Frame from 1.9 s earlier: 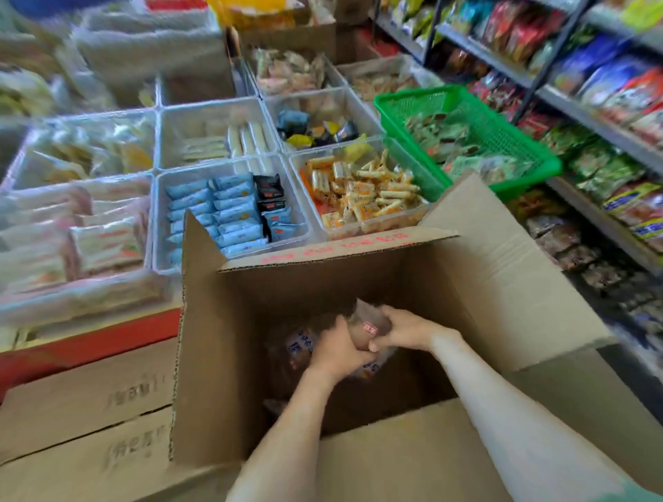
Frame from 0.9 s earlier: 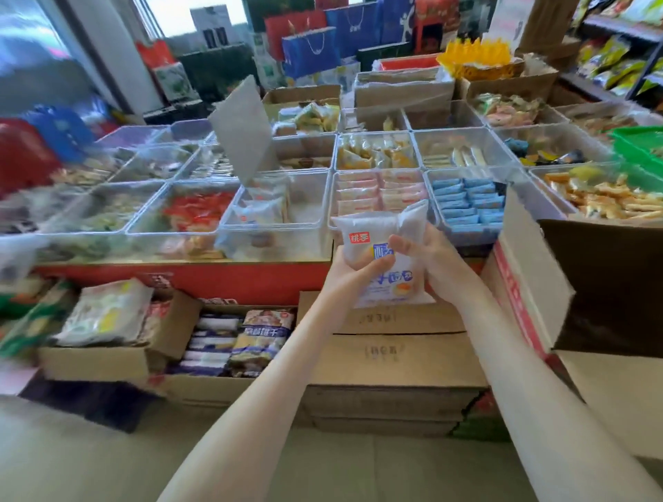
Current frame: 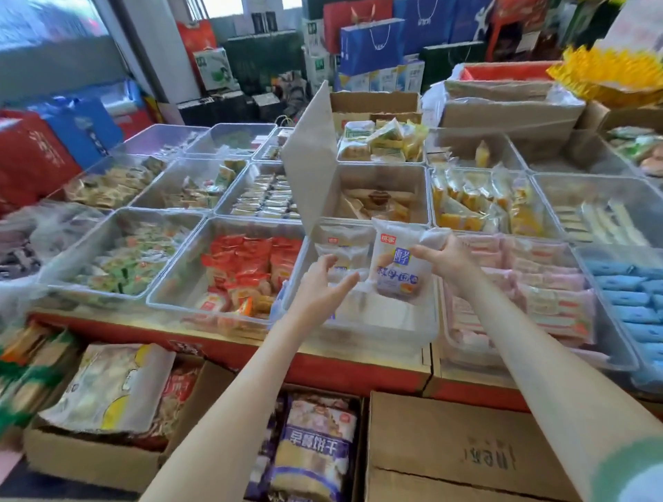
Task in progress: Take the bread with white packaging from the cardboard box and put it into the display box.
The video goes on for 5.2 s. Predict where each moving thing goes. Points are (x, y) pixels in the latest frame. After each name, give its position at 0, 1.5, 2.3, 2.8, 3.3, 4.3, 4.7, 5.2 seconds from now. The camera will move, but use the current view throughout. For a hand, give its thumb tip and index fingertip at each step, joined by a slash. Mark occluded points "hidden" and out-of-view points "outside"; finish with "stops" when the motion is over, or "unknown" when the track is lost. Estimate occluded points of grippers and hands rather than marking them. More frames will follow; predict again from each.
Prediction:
left hand: (356, 272)/(338, 254) (445, 260)/(439, 229) outside outside outside outside unknown
right hand: (409, 247)/(416, 244) (466, 258)/(469, 237) outside outside outside outside unknown

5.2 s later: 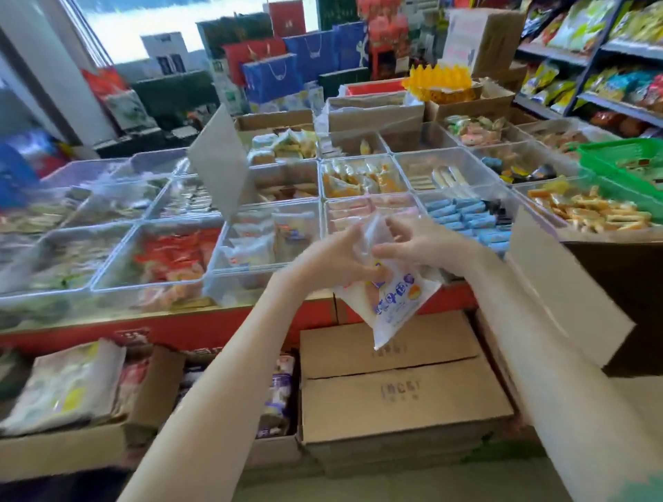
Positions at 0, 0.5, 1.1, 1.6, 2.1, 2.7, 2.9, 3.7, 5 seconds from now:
white bread pack with blue label: (386, 285) (304, 237) (287, 230) (292, 236) (286, 230) stops
white bread pack with dark label: hidden hidden hidden hidden hidden hidden hidden (589, 323) outside
left hand: (390, 273)/(368, 240) (287, 222)/(270, 203) (259, 241)/(253, 226) (271, 245)/(268, 231) (281, 228)/(281, 218) (643, 284)/(631, 249) outside (598, 342)/(580, 318) outside
right hand: (372, 249)/(373, 239) (300, 217)/(307, 207) (287, 221)/(303, 210) (301, 251)/(286, 214) (303, 250)/(287, 210) (650, 286)/outside outside (626, 343)/(607, 306) outside

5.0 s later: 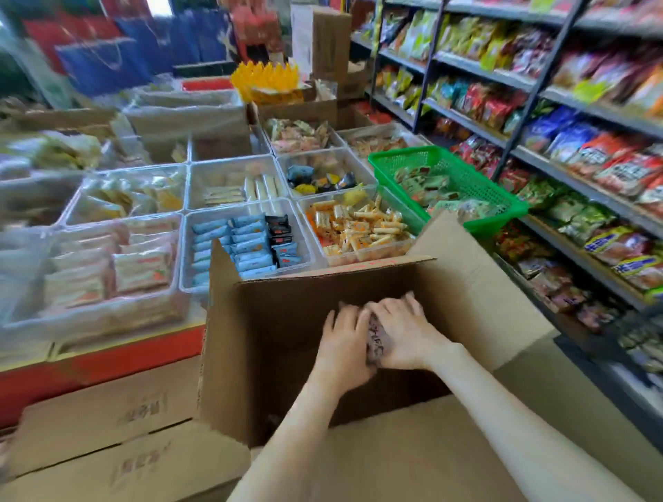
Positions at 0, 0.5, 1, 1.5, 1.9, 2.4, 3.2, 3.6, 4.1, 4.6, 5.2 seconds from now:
white bread pack with dark label: (375, 333) (74, 393) outside outside outside outside outside stops
white bread pack with dark label: (281, 428) (281, 428) (281, 428) (281, 428) (281, 428) (281, 428) (281, 428) (281, 428) (281, 428) (281, 428) (313, 435)
left hand: (377, 366)/(367, 305) (123, 431)/(35, 341) outside outside outside outside outside (57, 298)/(75, 267) (336, 384)/(343, 347) (329, 407)/(332, 378) (307, 429)/(299, 422)
right hand: (368, 359)/(365, 302) (134, 351)/(139, 343) outside outside outside outside outside (88, 313)/(98, 265) (349, 387)/(348, 363) (360, 376)/(351, 348) (333, 421)/(323, 400)

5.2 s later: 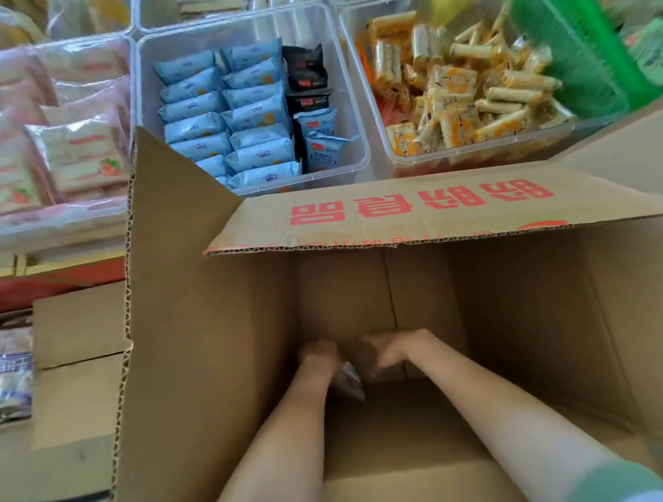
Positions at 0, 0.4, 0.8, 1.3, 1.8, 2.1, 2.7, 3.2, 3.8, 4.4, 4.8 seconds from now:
white bread pack with dark label: (347, 375) (382, 343) outside hidden outside outside outside outside outside outside outside
left hand: (339, 367)/(330, 352) (374, 324)/(362, 333) (519, 450)/(477, 437) unknown
right hand: (372, 371)/(360, 335) (387, 341)/(382, 311) (541, 364)/(518, 367) unknown

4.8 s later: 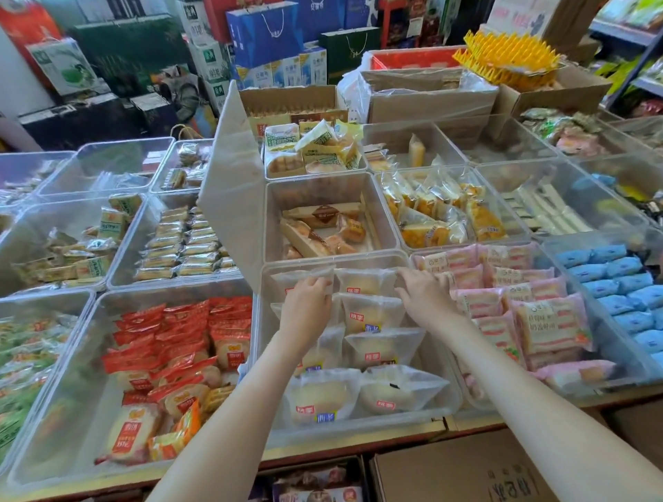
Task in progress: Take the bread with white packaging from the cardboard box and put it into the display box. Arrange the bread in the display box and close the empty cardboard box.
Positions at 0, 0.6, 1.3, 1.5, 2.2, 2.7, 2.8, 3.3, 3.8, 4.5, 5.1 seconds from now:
left hand: (326, 291)/(328, 281) (323, 284)/(330, 259) (348, 404)/(349, 331) (339, 406)/(348, 342) (349, 296)/(342, 282) (346, 301)/(344, 291) (352, 314)/(345, 302) (332, 358)/(341, 345) (375, 366)/(369, 359) (375, 364)/(358, 353) (270, 363)/(280, 367)
right hand: (397, 285)/(395, 268) (376, 276)/(354, 262) (387, 400)/(359, 354) (399, 378)/(357, 346) (408, 299)/(396, 293) (408, 291)/(395, 288) (393, 305)/(389, 289) (437, 339)/(421, 330) (440, 387)/(445, 383) (431, 358)/(420, 350) (354, 374)/(356, 379)

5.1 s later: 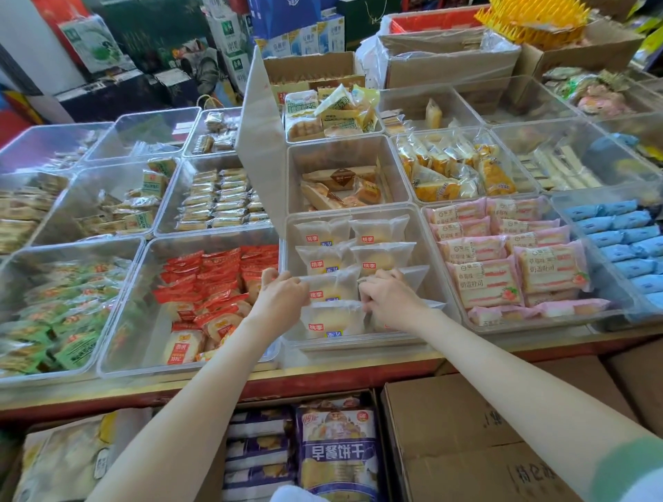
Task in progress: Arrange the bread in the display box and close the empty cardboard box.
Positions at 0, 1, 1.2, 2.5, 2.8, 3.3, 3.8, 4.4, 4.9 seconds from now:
left hand: (295, 291)/(303, 296) (307, 265)/(320, 237) (318, 258)/(312, 242) (362, 249)/(350, 223) (420, 267)/(413, 241) (484, 302)/(480, 285) (510, 259)/(497, 249) (423, 212)/(419, 211) (430, 207)/(421, 196)
right hand: (366, 303)/(369, 305) (347, 261)/(348, 235) (346, 260)/(345, 241) (382, 249)/(384, 224) (454, 277)/(456, 247) (551, 312)/(553, 284) (574, 251)/(563, 239) (496, 208)/(485, 206) (487, 195)/(484, 197)

